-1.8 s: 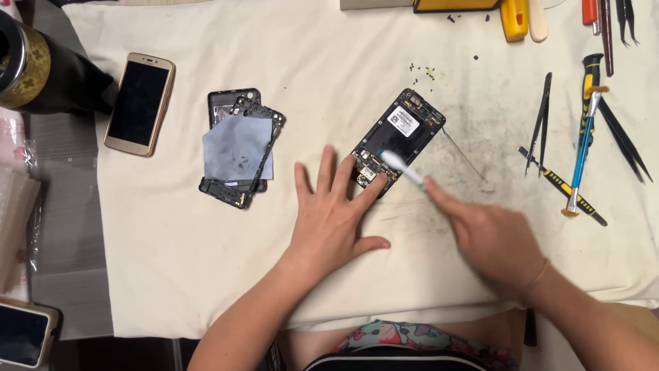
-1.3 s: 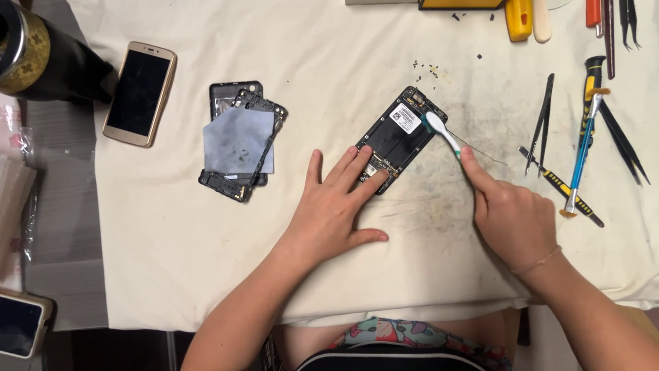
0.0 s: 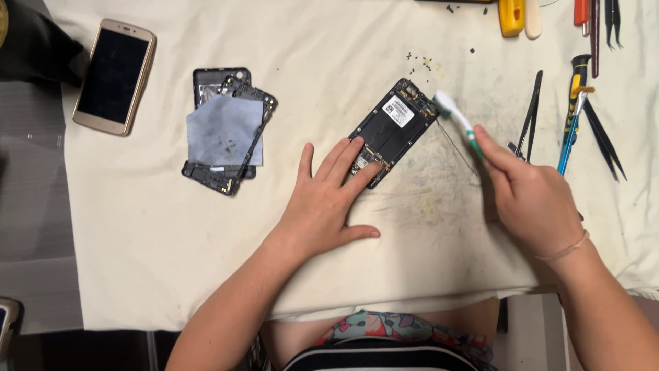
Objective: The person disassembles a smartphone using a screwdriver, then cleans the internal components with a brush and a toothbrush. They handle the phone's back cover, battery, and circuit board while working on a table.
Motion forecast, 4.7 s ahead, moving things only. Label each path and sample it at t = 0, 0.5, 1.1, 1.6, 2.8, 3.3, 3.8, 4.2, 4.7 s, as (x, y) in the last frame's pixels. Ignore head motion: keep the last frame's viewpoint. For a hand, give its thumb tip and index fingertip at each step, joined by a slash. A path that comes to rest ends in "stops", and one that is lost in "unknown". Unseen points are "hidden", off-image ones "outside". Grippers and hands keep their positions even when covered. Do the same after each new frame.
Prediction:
green and white toothbrush: (472, 137) (434, 113) (428, 107) (433, 119) (474, 142) stops
opened phone with exposed circuit board: (391, 132) (390, 134) (390, 135) (389, 133) (385, 135) (385, 136) (382, 136) (380, 136) (373, 129)
left hand: (379, 237)/(377, 167) (376, 235)/(375, 166) (376, 235)/(377, 168) (373, 233)/(376, 166) (379, 197)/(333, 127) (372, 192)/(349, 135) (361, 169)/(347, 137) (356, 184)/(346, 136) (367, 171)/(339, 126)
right hand: (497, 166)/(474, 132) (452, 136)/(432, 106) (450, 126)/(423, 103) (456, 146)/(431, 111) (414, 131)/(410, 125) (408, 135)/(403, 131) (392, 141)/(385, 138) (381, 136)/(377, 137) (366, 125)/(366, 125)

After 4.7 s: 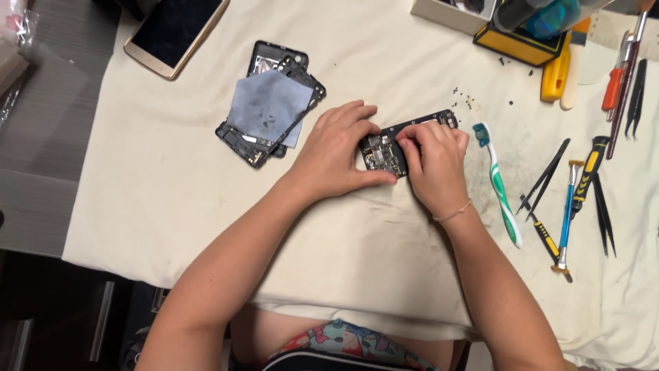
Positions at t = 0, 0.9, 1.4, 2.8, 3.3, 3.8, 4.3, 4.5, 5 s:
left hand: (393, 182)/(378, 133) (382, 144)/(380, 143) (377, 164)/(378, 126) (372, 190)/(358, 138) (373, 192)/(357, 137) (373, 191)/(364, 130) (361, 178)/(377, 123) (368, 176)/(373, 134) (377, 196)/(368, 137)
right hand: (401, 139)/(401, 139) (387, 142)/(387, 140) (387, 144)/(390, 148) (382, 136)/(383, 136) (402, 138)/(392, 130) (389, 171)/(390, 154) (325, 214)/(360, 121) (341, 200)/(373, 121) (413, 161)/(407, 130)

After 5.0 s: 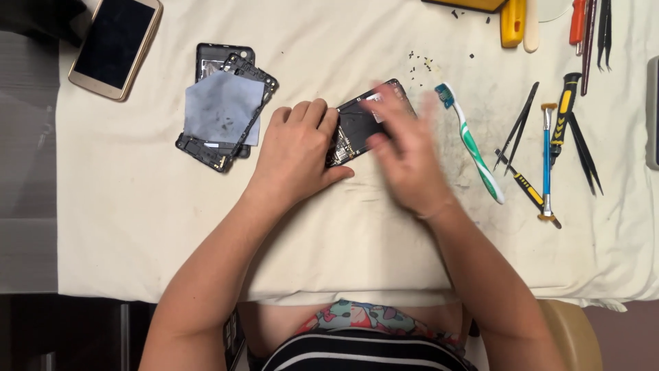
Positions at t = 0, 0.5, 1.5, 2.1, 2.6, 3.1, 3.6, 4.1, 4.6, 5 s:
left hand: (350, 176)/(329, 119) (346, 171)/(332, 117) (333, 179)/(329, 115) (333, 178)/(328, 115) (333, 179)/(329, 116) (334, 179)/(329, 112) (331, 177)/(331, 128) (349, 165)/(335, 132) (347, 162)/(335, 132) (341, 166)/(336, 126)
right hand: (370, 136)/(360, 105) (466, 144)/(470, 144) (363, 111)/(356, 117) (358, 129)/(345, 124) (356, 160)/(337, 117) (364, 169)/(346, 121) (373, 166)/(354, 134) (387, 146)/(358, 113) (357, 121)/(357, 122) (355, 127)/(354, 132)

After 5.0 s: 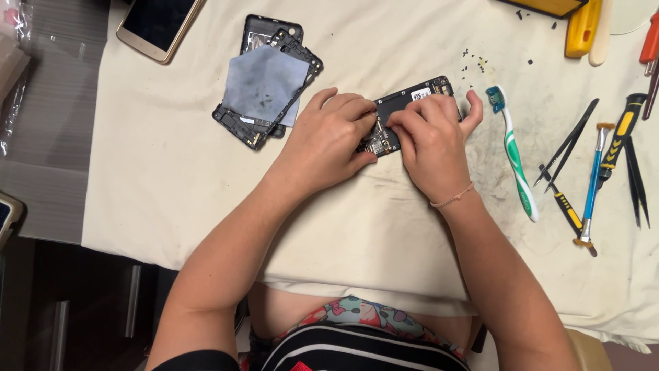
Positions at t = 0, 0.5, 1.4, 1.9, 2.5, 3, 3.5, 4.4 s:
green and white toothbrush: (513, 151) (513, 151) (513, 151) (513, 151) (461, 145) (422, 160) (636, 224) (619, 241)
opened phone with exposed circuit board: (406, 117) (406, 117) (401, 117) (411, 121) (410, 117) (410, 118) (411, 118) (391, 137)
blue-handled double-ended brush: (594, 184) (594, 184) (594, 184) (594, 184) (594, 184) (594, 184) (594, 184) (409, 155)
left hand: (373, 159)/(375, 117) (372, 159)/(379, 131) (390, 165)/(379, 138) (382, 143)/(375, 139) (375, 153)/(378, 137) (378, 154)/(378, 139) (380, 149)/(378, 128) (358, 123)/(356, 111)
right hand: (394, 120)/(393, 125) (393, 121)/(393, 125) (425, 122)/(429, 104) (582, 202)/(573, 196) (459, 163)/(470, 138) (427, 186)/(409, 158) (601, 230)/(606, 220) (432, 176)/(433, 167)

